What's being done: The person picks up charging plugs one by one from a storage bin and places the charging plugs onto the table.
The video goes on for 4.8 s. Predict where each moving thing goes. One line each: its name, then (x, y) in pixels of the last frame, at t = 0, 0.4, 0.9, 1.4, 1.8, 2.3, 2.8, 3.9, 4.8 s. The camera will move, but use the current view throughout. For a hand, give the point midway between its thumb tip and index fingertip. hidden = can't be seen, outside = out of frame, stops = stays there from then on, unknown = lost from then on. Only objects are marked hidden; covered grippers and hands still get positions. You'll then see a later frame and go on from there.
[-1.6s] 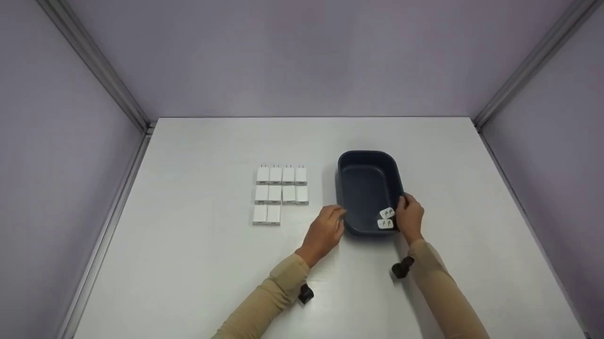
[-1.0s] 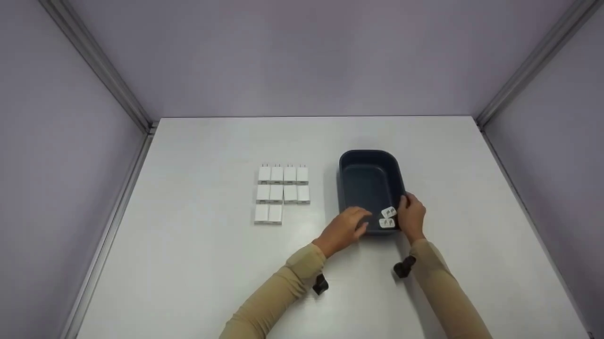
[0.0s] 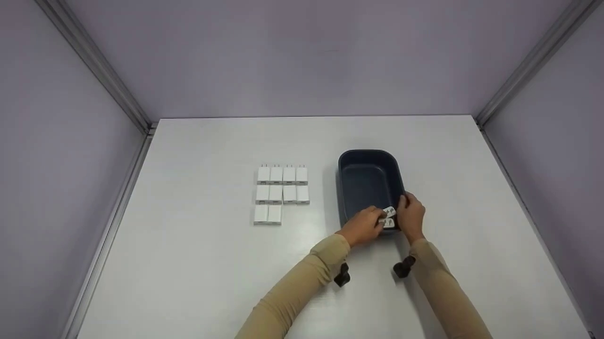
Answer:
white charging plug: (388, 223) (387, 225) (386, 226) (386, 225) (386, 225) (386, 221) (383, 218) (363, 201) (336, 195)
left hand: (384, 218) (383, 220) (383, 223) (385, 226) (386, 223) (385, 220) (382, 218) (362, 201) (337, 194)

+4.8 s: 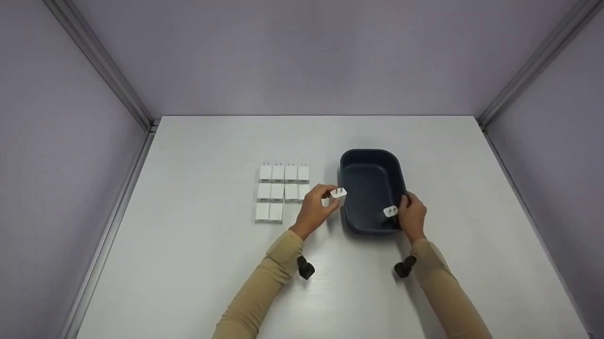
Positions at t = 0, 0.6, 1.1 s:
white charging plug: (338, 194) (320, 205) (310, 210)
left hand: (338, 193) (320, 203) (313, 205)

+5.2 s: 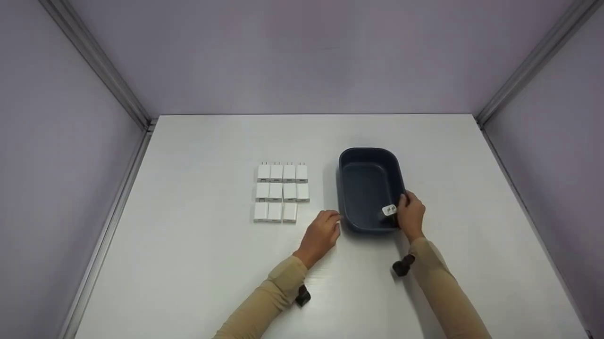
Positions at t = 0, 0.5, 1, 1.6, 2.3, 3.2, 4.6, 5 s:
white charging plug: (389, 210) (389, 210) (389, 210) (389, 210) (386, 206) (383, 203) (369, 195) (366, 192)
left hand: (340, 218) (362, 211) (373, 210) (386, 210) (382, 207) (380, 203) (367, 186) (364, 184)

